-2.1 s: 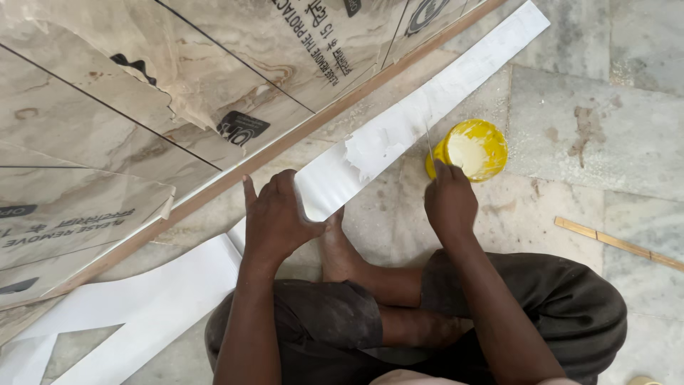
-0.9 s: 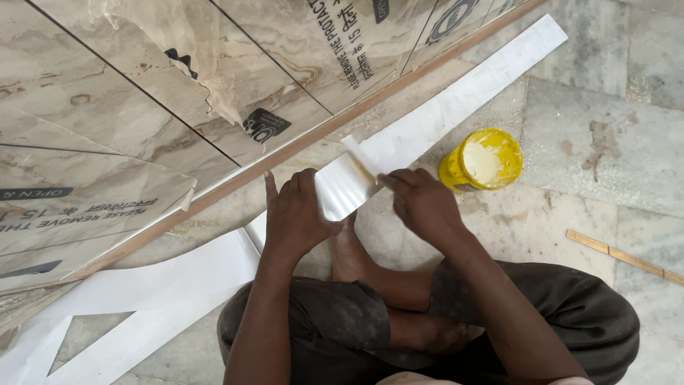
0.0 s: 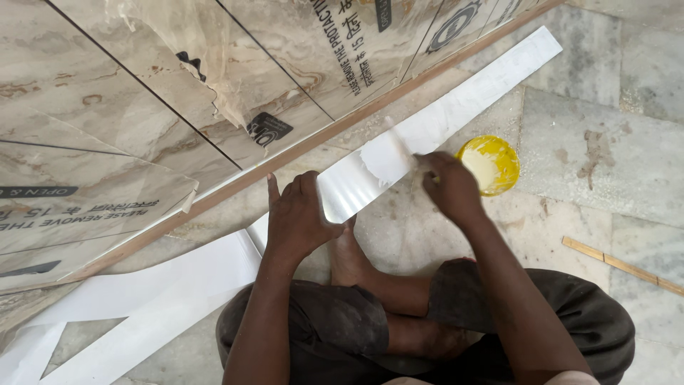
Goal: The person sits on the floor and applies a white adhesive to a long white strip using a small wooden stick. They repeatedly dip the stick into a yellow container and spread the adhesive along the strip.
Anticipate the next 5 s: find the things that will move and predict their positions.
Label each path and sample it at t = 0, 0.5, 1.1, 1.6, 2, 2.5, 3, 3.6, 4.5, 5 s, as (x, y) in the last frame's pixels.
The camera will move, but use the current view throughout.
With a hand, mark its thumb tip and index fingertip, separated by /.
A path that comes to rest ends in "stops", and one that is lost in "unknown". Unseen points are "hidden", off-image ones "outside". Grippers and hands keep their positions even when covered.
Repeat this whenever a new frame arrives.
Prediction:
flat wooden spreader stick: (408, 153) (386, 213) (407, 177) (450, 166) (572, 199) (554, 183) (538, 186) (526, 186) (493, 203) (509, 206)
yellow adhesive container: (486, 167) (486, 167) (486, 167) (486, 167) (486, 167) (486, 167) (486, 167) (521, 181) (513, 186) (517, 175)
long white strip: (346, 187) (343, 186) (347, 185) (353, 184) (376, 170) (384, 169) (355, 188) stops
white peel-off backing film: (155, 282) (158, 279) (156, 274) (159, 267) (202, 258) (208, 257) stops
left hand: (346, 231)/(314, 176) (347, 227)/(315, 173) (348, 226)/(318, 170) (354, 225)/(326, 169) (373, 209)/(352, 156) (400, 203)/(370, 147) (458, 224)/(438, 163) (503, 218)/(507, 163) (499, 223)/(504, 175) (499, 208)/(494, 155)
right hand: (425, 176)/(417, 154) (412, 252)/(399, 227) (422, 203)/(416, 179) (460, 204)/(464, 181) (563, 208)/(568, 199) (568, 210)/(573, 200) (569, 203)/(567, 196) (538, 200)/(538, 199) (503, 210)/(500, 206) (531, 216)/(521, 215)

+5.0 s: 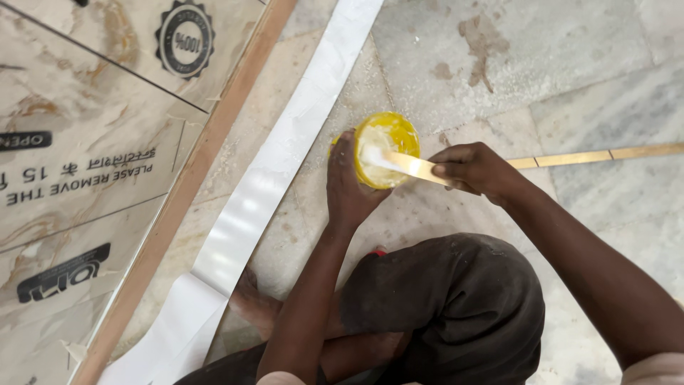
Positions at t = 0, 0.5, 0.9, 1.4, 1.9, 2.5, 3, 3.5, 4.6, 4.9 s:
flat wooden spreader stick: (411, 166) (399, 156) (391, 158) (311, 180) (278, 234) (286, 205) (285, 188) (287, 169) (290, 182) (260, 201)
yellow adhesive container: (379, 151) (339, 168) stops
white peel-off backing film: (171, 337) (171, 337) (147, 336) (147, 345) (156, 363) (155, 364) (154, 363) (154, 366) stops
left hand: (394, 181)/(348, 135) (340, 212)/(281, 160) (239, 267)/(178, 228) (248, 281)/(187, 231) (245, 281)/(185, 235) stops
right hand: (437, 169)/(430, 169) (422, 167)/(414, 166) (416, 180)/(418, 165) (340, 213)/(335, 199) (297, 263)/(298, 244) (303, 223)/(303, 207) (302, 206)/(302, 192) (300, 190)/(300, 177) (307, 203)/(308, 189) (281, 218)/(281, 205)

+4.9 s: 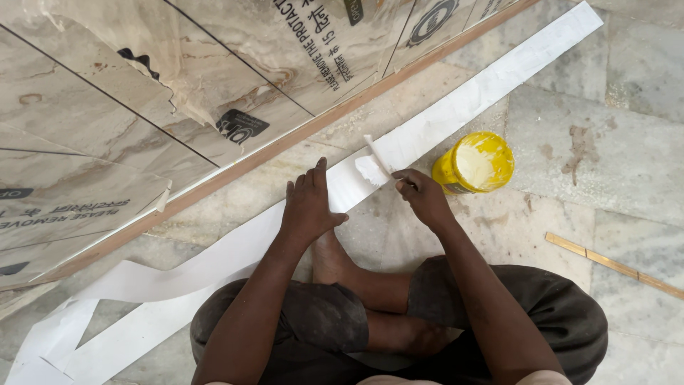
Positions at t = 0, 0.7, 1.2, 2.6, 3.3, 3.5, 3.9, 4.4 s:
flat wooden spreader stick: (385, 166) (376, 204) (374, 196) (391, 165) (374, 193) (380, 180) (403, 262) (367, 216)
long white strip: (344, 185) (342, 186) (343, 187) (328, 195) stops
white peel-off backing film: (182, 278) (180, 281) (178, 285) (161, 282) (166, 281) (163, 282) (161, 281) (157, 282)
left hand: (346, 221)/(320, 159) (347, 220)/(316, 154) (349, 221)/(318, 157) (311, 237)/(295, 196) stops
right hand: (398, 185)/(396, 177) (393, 236)/(393, 224) (389, 219)/(386, 211) (396, 189)/(398, 177) (387, 214)/(386, 201) (386, 213)/(387, 196) (397, 266)/(394, 247) (386, 237)/(380, 226)

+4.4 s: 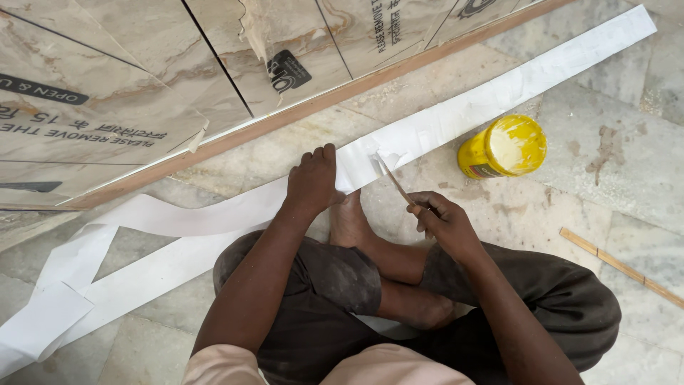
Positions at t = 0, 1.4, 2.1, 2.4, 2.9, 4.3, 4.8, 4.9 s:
flat wooden spreader stick: (399, 187) (601, 173) (364, 194) (294, 218) (247, 238) (241, 253) (278, 194) (283, 189)
long white strip: (356, 165) (370, 160) (327, 167) (328, 176) (318, 174) stops
white peel-off backing film: (187, 220) (228, 209) (184, 262) (144, 283) (137, 300) (68, 290) (68, 290) (98, 241)
left hand: (341, 202)/(328, 159) (339, 202)/(324, 154) (193, 259)/(182, 249) (151, 252)/(150, 259) (139, 247)/(153, 230) (199, 252)/(224, 245) (194, 197)/(167, 206) (190, 183)/(187, 205)
right hand: (415, 209)/(409, 199) (620, 202)/(606, 190) (390, 202)/(373, 196) (324, 223)/(310, 229) (274, 242)/(262, 238) (262, 248)/(254, 250) (304, 197)/(288, 196) (310, 193)/(294, 191)

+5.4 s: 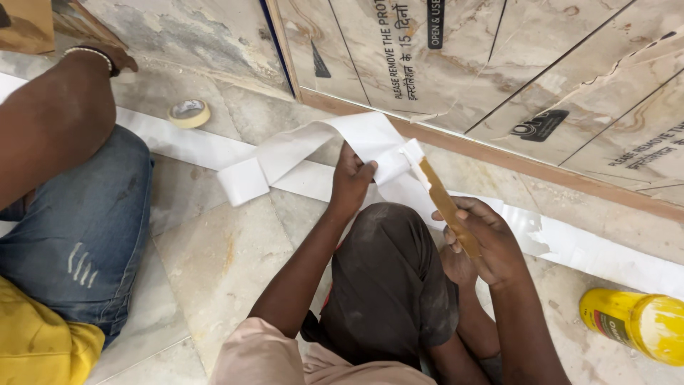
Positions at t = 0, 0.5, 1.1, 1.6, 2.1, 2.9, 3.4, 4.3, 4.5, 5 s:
flat wooden spreader stick: (441, 198) (432, 186) (456, 195) (555, 253) (602, 292) (605, 313) (587, 297) (584, 291) (590, 291) (580, 283)
long white strip: (518, 227) (518, 227) (518, 227) (506, 227) (503, 227) (479, 212) (475, 214) stops
white peel-off backing film: (369, 139) (369, 147) (360, 156) (344, 144) (347, 169) (199, 109) (135, 92) (341, 270) (345, 249) (356, 254)
left hand: (372, 164)/(363, 135) (375, 164)/(385, 152) (378, 157)/(377, 147) (359, 161)/(353, 146) (321, 197)/(324, 179) (176, 120)/(182, 117) (159, 94)/(179, 80) (328, 290)/(321, 254) (334, 246)/(331, 235) (338, 248)/(334, 224)
right hand: (461, 213)/(447, 202) (455, 209)/(447, 199) (479, 216)/(468, 205) (576, 279)/(563, 262) (617, 319)/(605, 305) (618, 338)/(604, 317) (601, 320)/(591, 305) (596, 315)/(584, 300) (601, 317)/(588, 301) (593, 306)/(580, 295)

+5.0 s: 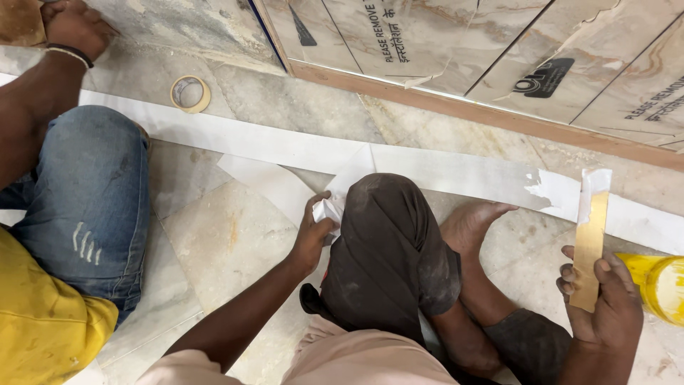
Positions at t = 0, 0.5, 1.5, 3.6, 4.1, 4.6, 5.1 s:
flat wooden spreader stick: (589, 241) (572, 233) (571, 246) (591, 260) (616, 280) (624, 288) outside
white peel-off backing film: (326, 211) (319, 206) (316, 215) (257, 184) (242, 177) (246, 168) (256, 180)
left hand: (333, 219)/(330, 197) (334, 196)/(350, 209) (322, 239)/(325, 237) (198, 144)/(195, 150) (199, 184)/(184, 175) (221, 170)/(193, 155) (409, 181)/(429, 128)
right hand: (602, 263)/(590, 253) (585, 256)/(571, 238) (583, 267)/(572, 248) (603, 284)/(591, 265) (626, 304)/(615, 284) (634, 313)/(622, 291) outside

